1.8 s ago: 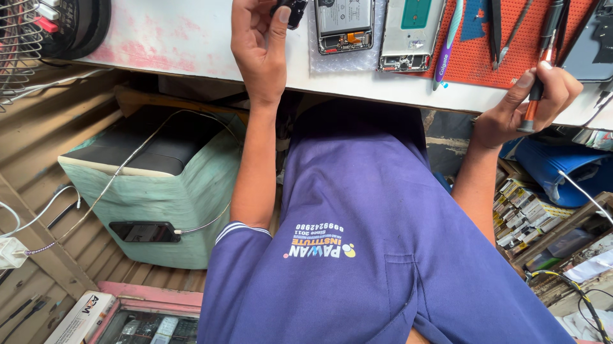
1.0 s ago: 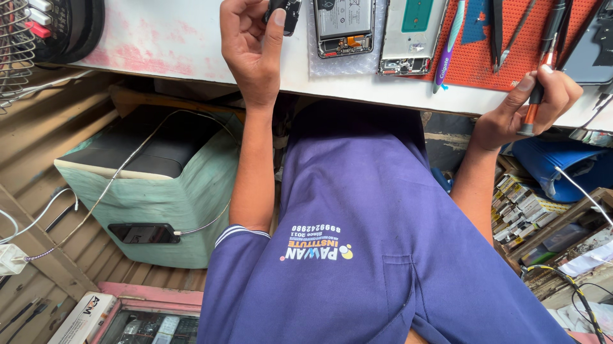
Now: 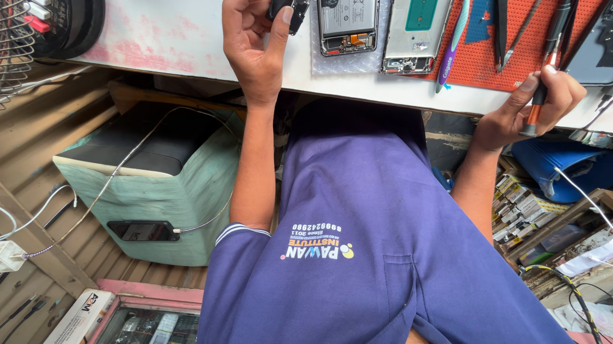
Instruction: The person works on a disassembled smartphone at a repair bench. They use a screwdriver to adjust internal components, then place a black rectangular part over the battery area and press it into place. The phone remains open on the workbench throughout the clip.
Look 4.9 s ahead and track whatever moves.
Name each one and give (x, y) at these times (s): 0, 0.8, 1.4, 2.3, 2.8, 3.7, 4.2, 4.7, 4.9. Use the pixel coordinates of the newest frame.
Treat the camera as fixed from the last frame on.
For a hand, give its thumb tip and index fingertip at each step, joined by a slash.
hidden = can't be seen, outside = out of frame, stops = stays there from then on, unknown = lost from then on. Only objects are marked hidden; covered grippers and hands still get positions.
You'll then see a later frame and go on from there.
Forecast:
black rectangular phone part: (290, 12) (290, 16) (290, 16) (321, 12) (351, 33) (346, 28) stops
orange and black screwdriver: (541, 89) (538, 91) (536, 92) (540, 90) (543, 91) (540, 96) (542, 35) (549, 27) (549, 32)
left hand: (289, 10)/outside (291, 11)/outside (290, 10)/outside (320, 24)/outside (348, 41)/(342, 6) (351, 77)/(355, 54) (360, 79)/(358, 49) (368, 78)/(359, 44) (375, 75)/(361, 40)
right hand: (542, 69)/(552, 62) (539, 68)/(548, 63) (537, 69)/(546, 64) (541, 69)/(550, 62) (541, 71)/(549, 64) (541, 71)/(553, 58) (547, 34)/(543, 12) (564, 17)/outside (558, 21)/(550, 4)

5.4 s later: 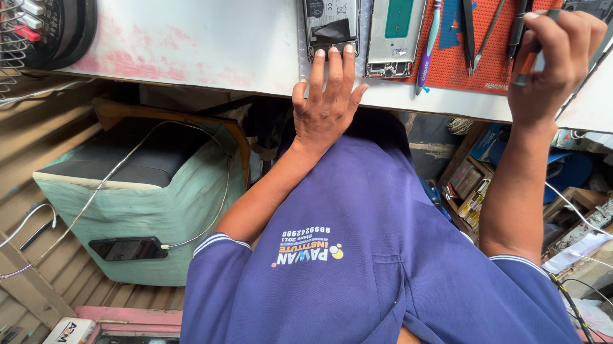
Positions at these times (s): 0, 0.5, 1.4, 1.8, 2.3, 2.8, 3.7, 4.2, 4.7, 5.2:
orange and black screwdriver: (533, 53) (550, 75) (535, 44) (513, 41) (497, 50) stops
dark grey screwdriver: (517, 27) (517, 27) (517, 27) (517, 27) (511, 18) outside (595, 89) (599, 84) (542, 73) (552, 58)
left hand: (362, 80)/(347, 48) (357, 78)/(346, 46) (348, 80)/(343, 51) (347, 80)/(341, 51) (347, 81)/(341, 52) (347, 82)/(340, 53) (346, 83)/(338, 53) (346, 83)/(339, 54) stops
right hand: (529, 41)/(528, 26) (538, 70)/(545, 48) (515, 44)/(561, 31) (502, 46)/(522, 32) (499, 38)/(515, 36) outside (565, 81)/outside (573, 81)/outside (530, 85)/(538, 81) (531, 77)/(536, 74)

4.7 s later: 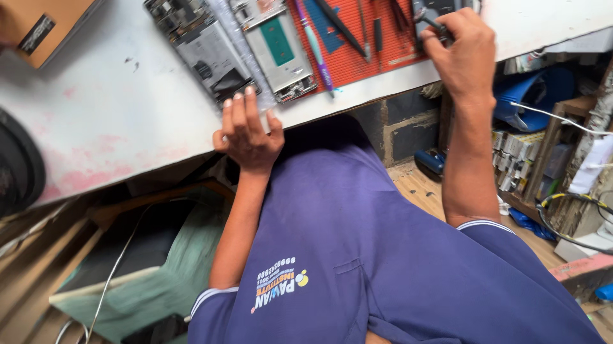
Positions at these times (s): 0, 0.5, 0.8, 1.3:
dark grey screwdriver: (434, 24) (426, 13) (278, 66) (238, 82)
right hand: (432, 38)/(436, 32) (427, 32)/(428, 27) (292, 72)/(297, 66) (260, 74)/(260, 67)

